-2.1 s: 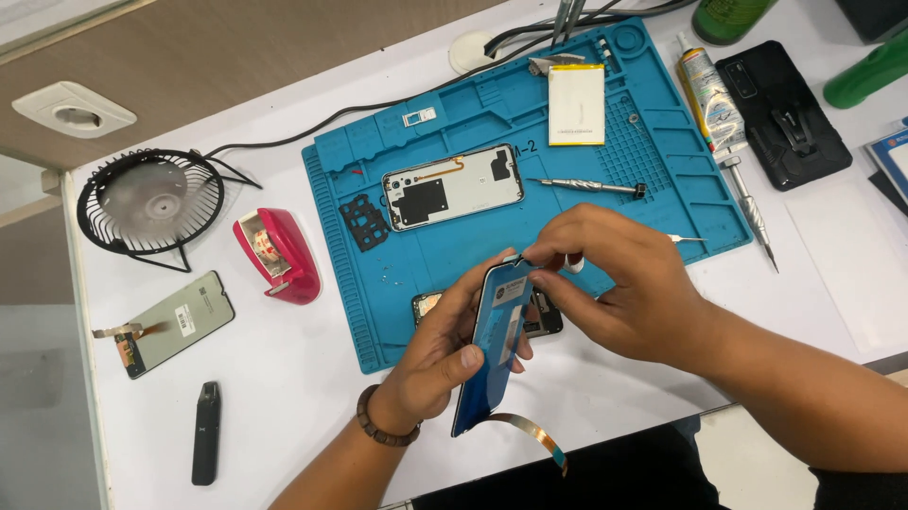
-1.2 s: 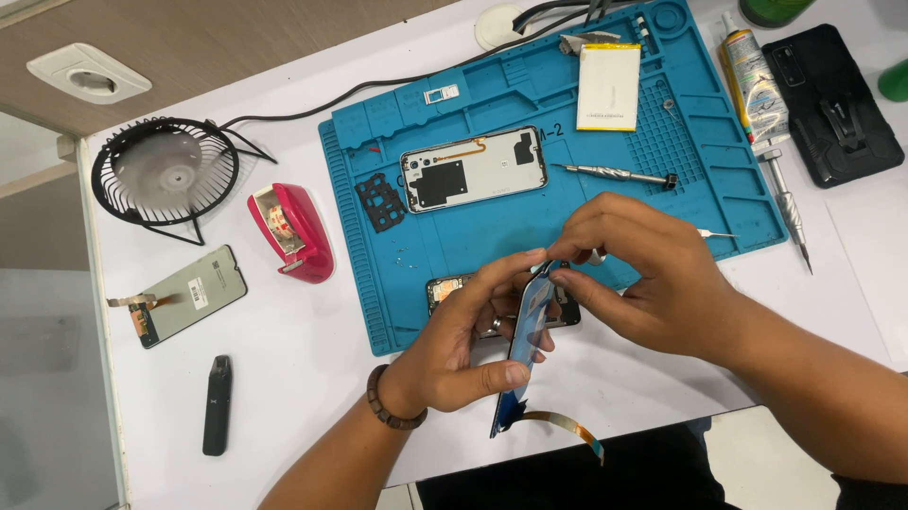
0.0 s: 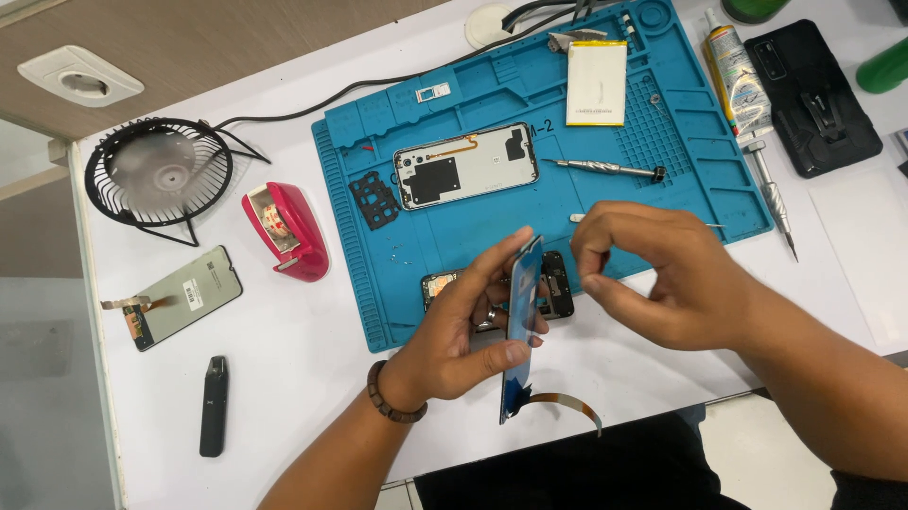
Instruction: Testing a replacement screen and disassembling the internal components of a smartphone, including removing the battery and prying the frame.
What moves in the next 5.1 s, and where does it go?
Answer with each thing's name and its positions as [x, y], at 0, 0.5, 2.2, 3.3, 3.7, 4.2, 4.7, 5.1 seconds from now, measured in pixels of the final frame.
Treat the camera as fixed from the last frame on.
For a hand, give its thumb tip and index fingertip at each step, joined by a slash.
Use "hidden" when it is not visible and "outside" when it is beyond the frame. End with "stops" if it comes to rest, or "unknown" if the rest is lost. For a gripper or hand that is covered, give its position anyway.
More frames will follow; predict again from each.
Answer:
replacement phone screen with flex cable: [521, 330] [505, 308] [462, 275] [475, 278] [466, 289] [537, 326] [545, 323] [545, 325]
blue protective film: [522, 326] [507, 305] [463, 273] [476, 276] [467, 287] [539, 322] [547, 320] [546, 321]
left hand: [526, 349]/[524, 235] [488, 310]/[488, 206] [492, 281]/[453, 225] [473, 273]/[465, 227] [462, 267]/[482, 261] [546, 375]/[527, 245] [554, 378]/[533, 245] [555, 379]/[534, 244]
right hand: [583, 275]/[595, 284] [739, 340]/[769, 343] [597, 228]/[590, 208] [556, 245]/[567, 182] [595, 218]/[598, 201] [554, 253]/[578, 227] [554, 252]/[588, 228] [553, 252]/[586, 218]

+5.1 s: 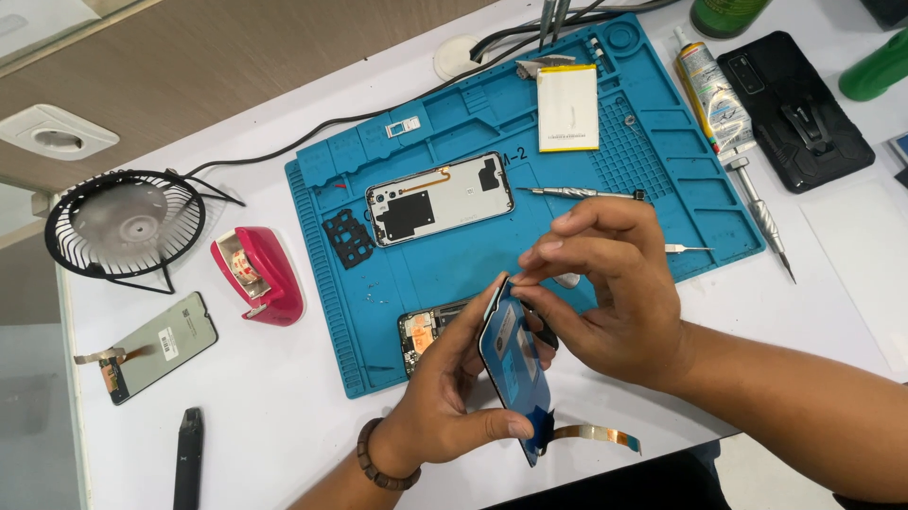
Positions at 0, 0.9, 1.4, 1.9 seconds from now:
replacement phone screen with flex cable: [515, 367] [496, 357] [493, 356] [479, 347]
blue protective film: [516, 363] [497, 353] [495, 350] [483, 342]
left hand: [527, 429]/[503, 278] [500, 407]/[480, 268] [498, 402]/[479, 275] [481, 390]/[474, 274]
right hand: [522, 286]/[549, 252] [529, 298]/[537, 256] [517, 300]/[502, 288] [527, 299]/[512, 290]

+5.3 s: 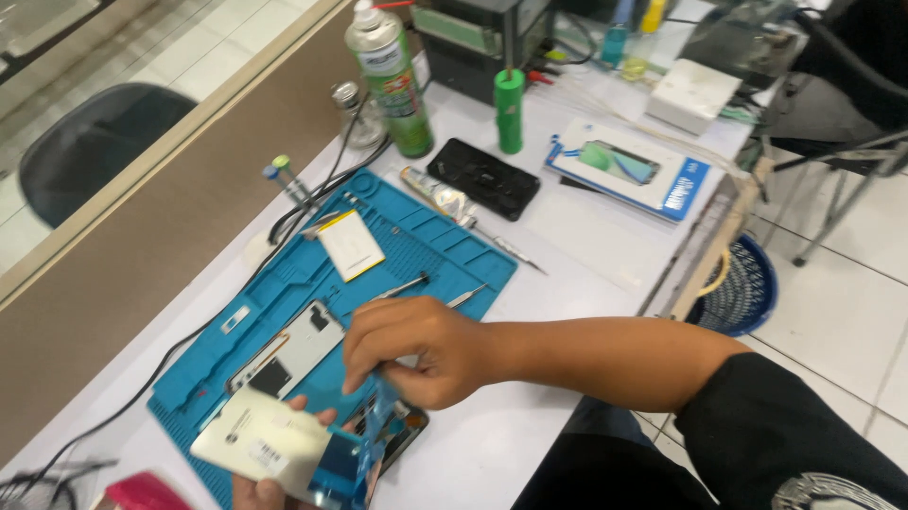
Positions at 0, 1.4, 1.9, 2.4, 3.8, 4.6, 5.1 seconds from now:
replacement phone screen with flex cable: [284, 450] [225, 487] [212, 492] [213, 491] [224, 493] [253, 498] [239, 489]
blue protective film: [373, 432] [405, 384] [400, 378] [397, 378] [388, 408] [392, 425] [386, 423]
left hand: [267, 480]/[273, 406] outside/[184, 463] outside/[170, 472] outside/[169, 474] outside/[190, 474] outside/[207, 482] outside/[216, 464]
right hand: [388, 356]/[353, 392] [410, 352]/[409, 353] [402, 344]/[415, 344] [407, 359]/[381, 346] [386, 381]/[365, 353] [386, 410]/[382, 403] [396, 412]/[391, 413]

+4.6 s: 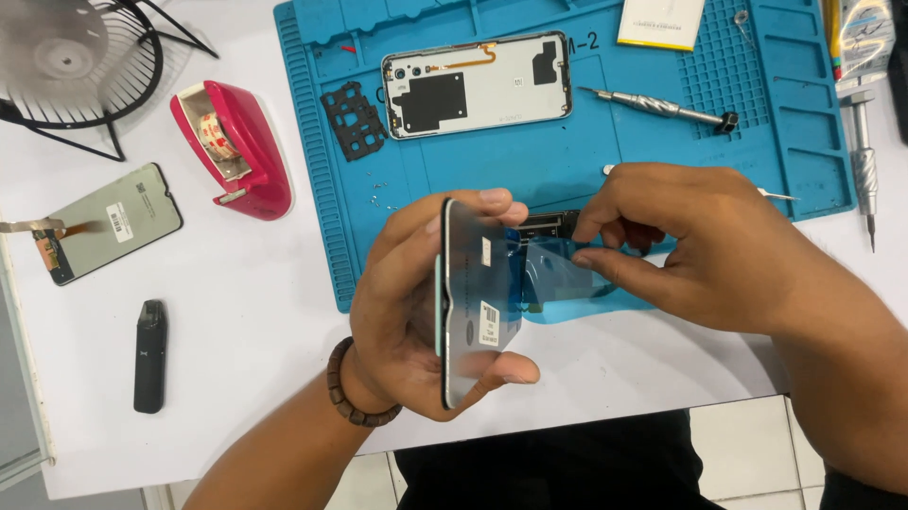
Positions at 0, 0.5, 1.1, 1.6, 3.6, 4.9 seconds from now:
replacement phone screen with flex cable: [478, 295] [451, 260] [430, 241] [403, 211] [464, 266] [495, 245]
blue protective film: [585, 283] [593, 282] [573, 325] [713, 332] hidden hidden
left hand: [527, 373]/[447, 233] [508, 350]/[438, 199] [488, 331]/[380, 184] [441, 280]/[370, 151] [486, 359]/[413, 156] [335, 206]/[383, 147]
right hand: [587, 261]/[592, 251] [615, 279]/[611, 278] [618, 346]/[605, 336] [761, 319]/[749, 293] outside [662, 358]/[661, 171]

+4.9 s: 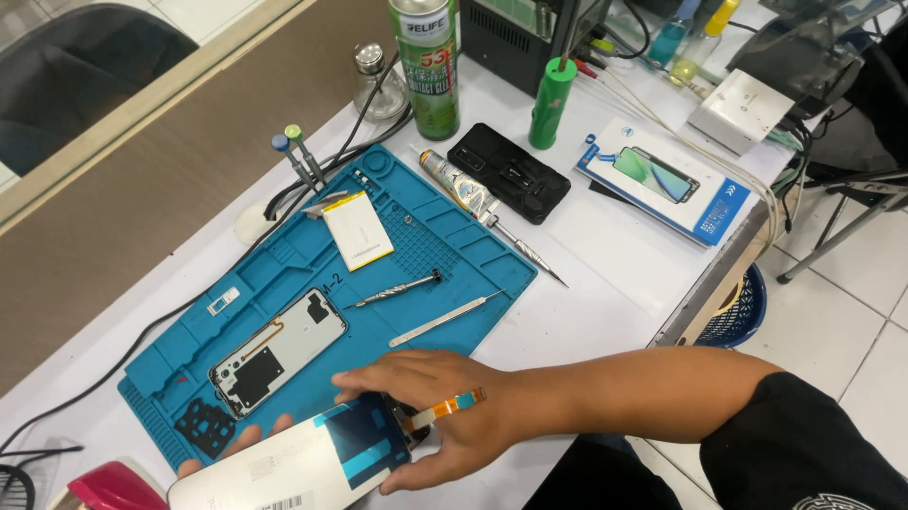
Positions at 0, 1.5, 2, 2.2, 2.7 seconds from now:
replacement phone screen with flex cable: [298, 465] [334, 489] [395, 428] [419, 404] [363, 252]
phone mid-frame with circuit board: [404, 422] [404, 422] [404, 422] [404, 422] [361, 456]
left hand: [187, 507]/[213, 436] [234, 503]/[241, 441] [377, 481]/[296, 382] [382, 461]/[313, 371] [294, 478]/[311, 489]
right hand: [392, 485]/[335, 377] outside/[381, 417] [473, 471]/[433, 351] [492, 445]/[456, 333] [418, 285]/[397, 201]

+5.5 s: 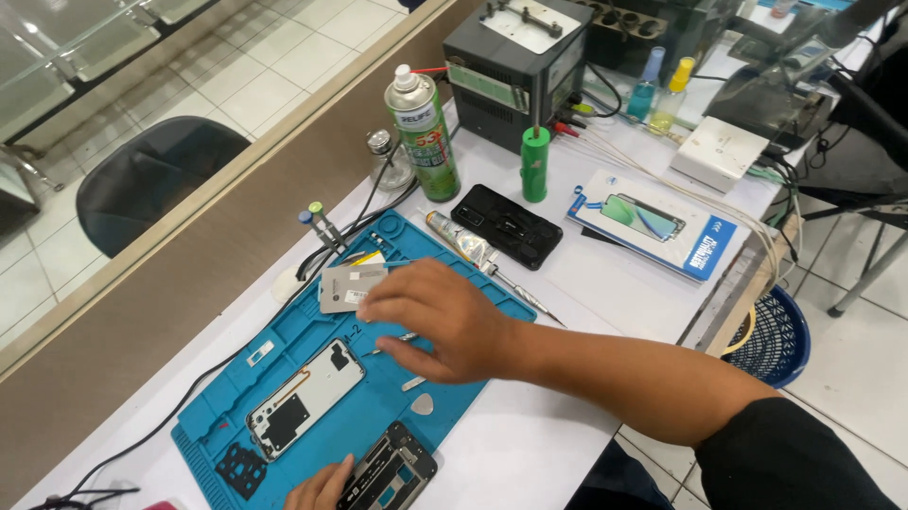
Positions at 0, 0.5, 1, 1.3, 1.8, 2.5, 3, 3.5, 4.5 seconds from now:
phone mid-frame with circuit board: [383, 475] [338, 507] [298, 463] [299, 462] [302, 478] [265, 508] outside outside outside
flat metal scalpel tool: [420, 380] [420, 380] [420, 380] [420, 380] [420, 380] [420, 380] [420, 380] [424, 374] [433, 443]
left hand: [365, 497]/[349, 457] outside/[325, 455] [345, 502]/[255, 464] [327, 508]/[255, 470] outside/[282, 468] outside/[225, 463] outside/[216, 488] outside/[224, 467] [238, 505]/[235, 466]
right hand: [378, 347]/[361, 321] outside/[301, 465] [381, 469]/[325, 407] [379, 470]/[327, 412] [365, 489]/[332, 444] [341, 452]/[333, 491] [376, 494]/[366, 471] [455, 366]/[438, 359] [464, 449]/[443, 434]

